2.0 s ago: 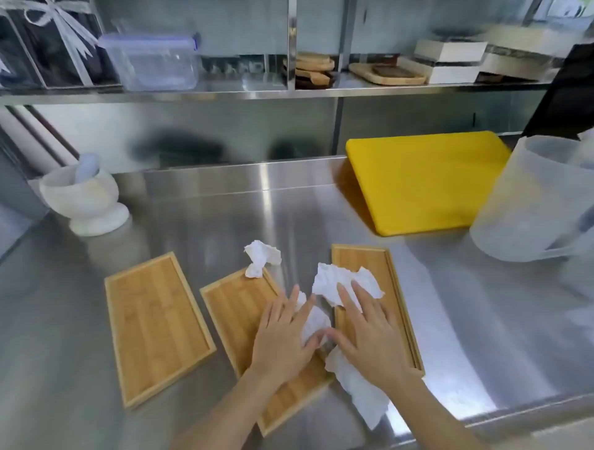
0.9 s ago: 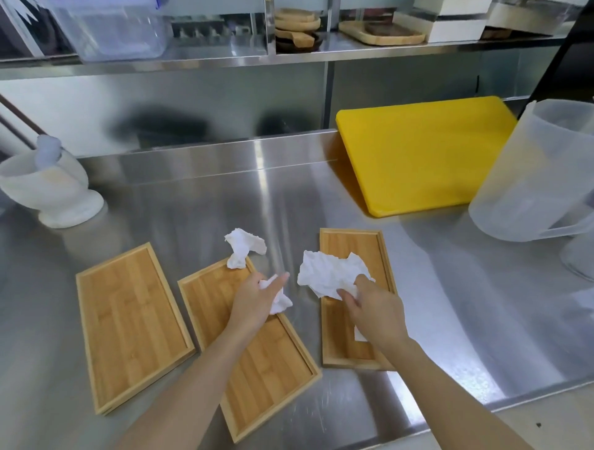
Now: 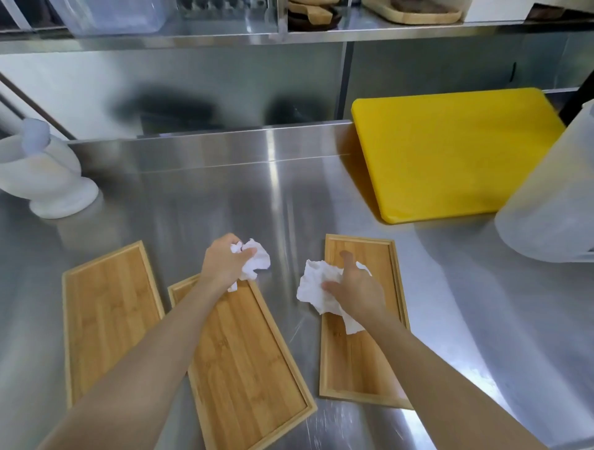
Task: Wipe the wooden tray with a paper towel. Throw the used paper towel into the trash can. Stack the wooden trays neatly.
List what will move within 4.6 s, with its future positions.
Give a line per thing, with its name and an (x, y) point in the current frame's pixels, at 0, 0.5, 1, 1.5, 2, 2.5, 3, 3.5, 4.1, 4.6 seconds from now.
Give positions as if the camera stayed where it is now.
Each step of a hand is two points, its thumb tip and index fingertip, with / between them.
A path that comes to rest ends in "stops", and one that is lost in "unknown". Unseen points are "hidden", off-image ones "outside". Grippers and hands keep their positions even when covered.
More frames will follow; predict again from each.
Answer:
small crumpled white paper towel: (250, 260) (291, 260) (368, 283) (380, 316) outside outside outside outside outside hidden
large white paper towel: (323, 286) (347, 276) (417, 288) (473, 337) outside outside outside outside outside hidden
left hand: (253, 244)/(244, 251) (288, 256)/(280, 259) (371, 299)/(369, 264) (389, 324)/(379, 322) outside outside outside outside outside (535, 389)/(508, 332)
right hand: (326, 274)/(339, 256) (371, 248)/(371, 256) (437, 268)/(432, 258) (483, 303)/(475, 303) outside outside outside outside outside outside

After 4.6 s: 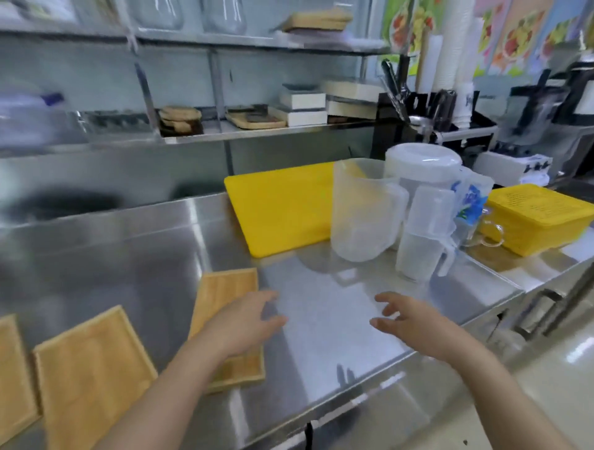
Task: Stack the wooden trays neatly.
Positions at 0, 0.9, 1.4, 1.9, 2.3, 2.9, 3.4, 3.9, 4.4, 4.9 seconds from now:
rectangular wooden tray: (227, 320) (210, 327) (206, 319) (128, 339) (62, 385) (55, 383) (47, 389) (73, 373) (96, 352) (88, 352)
rectangular wooden tray: (93, 385) (93, 385) (93, 385) (93, 385) (93, 385) (93, 385) (93, 385) (146, 437) (164, 414) (164, 412)
left hand: (288, 313)/(284, 289) (212, 352)/(207, 351) (184, 337)/(187, 344) (109, 377)/(109, 404) (51, 432)/outside (34, 441)/outside outside/(32, 444) outside (98, 438)/(87, 439) (92, 437)/(74, 435)
right hand: (367, 316)/(371, 294) (233, 344)/(253, 339) (255, 327)/(255, 321) (194, 336)/(196, 321) (144, 366)/(146, 355) (130, 375)/(143, 366) (107, 418)/(123, 373) (152, 407)/(156, 397) (173, 384)/(170, 376) (167, 391)/(168, 376)

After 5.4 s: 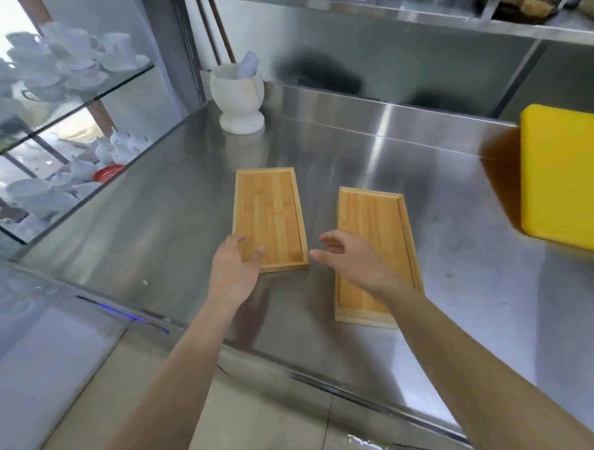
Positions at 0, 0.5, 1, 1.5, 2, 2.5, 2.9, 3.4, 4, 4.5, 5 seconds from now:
rectangular wooden tray: (378, 249) (378, 249) (378, 249) (378, 249) (378, 249) (378, 249) (378, 249) (378, 249) (378, 249) (378, 320) (378, 321)
rectangular wooden tray: (269, 218) (271, 220) (278, 202) (378, 238) (379, 247) (382, 247) stops
left hand: (262, 246)/(246, 236) (249, 233)/(242, 240) (242, 220)/(251, 228) (343, 259)/(337, 277) (352, 277)/(337, 263) (353, 313)/(349, 306) (351, 313)/(347, 307) (347, 317)/(352, 303) (345, 249)/(337, 262) (353, 262)/(336, 262) (342, 261)/(357, 272)
right hand: (309, 249)/(317, 236) (288, 226)/(319, 226) (317, 214)/(313, 230) (428, 262)/(426, 284) (419, 282)/(427, 282) (419, 320)/(418, 306) (422, 320)/(420, 309) (420, 325)/(422, 303) (446, 270)/(431, 296) (425, 278)/(406, 280) (430, 284)/(418, 295)

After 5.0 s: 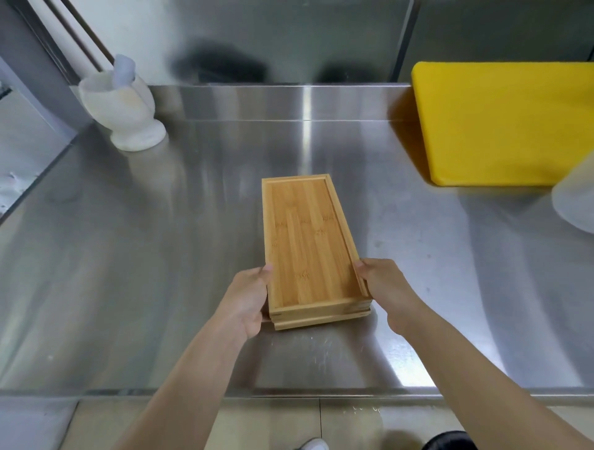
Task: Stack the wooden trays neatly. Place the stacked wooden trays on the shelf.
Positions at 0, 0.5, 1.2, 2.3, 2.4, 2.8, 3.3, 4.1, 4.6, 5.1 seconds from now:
rectangular wooden tray: (320, 314) (335, 302) (324, 50) outside outside outside outside outside outside outside
rectangular wooden tray: (321, 322) (336, 318) (327, 119) (305, 17) (307, 20) (310, 17) (306, 15) (303, 3) outside outside
rectangular wooden tray: (309, 241) (319, 234) (321, 4) outside outside outside outside outside outside outside
left hand: (270, 266)/(289, 271) (289, 259)/(295, 269) (277, 11)/(287, 45) outside outside outside outside outside outside outside
right hand: (359, 262)/(350, 277) (362, 252)/(348, 265) (373, 26)/(359, 50) outside outside outside (314, 0)/outside outside outside outside

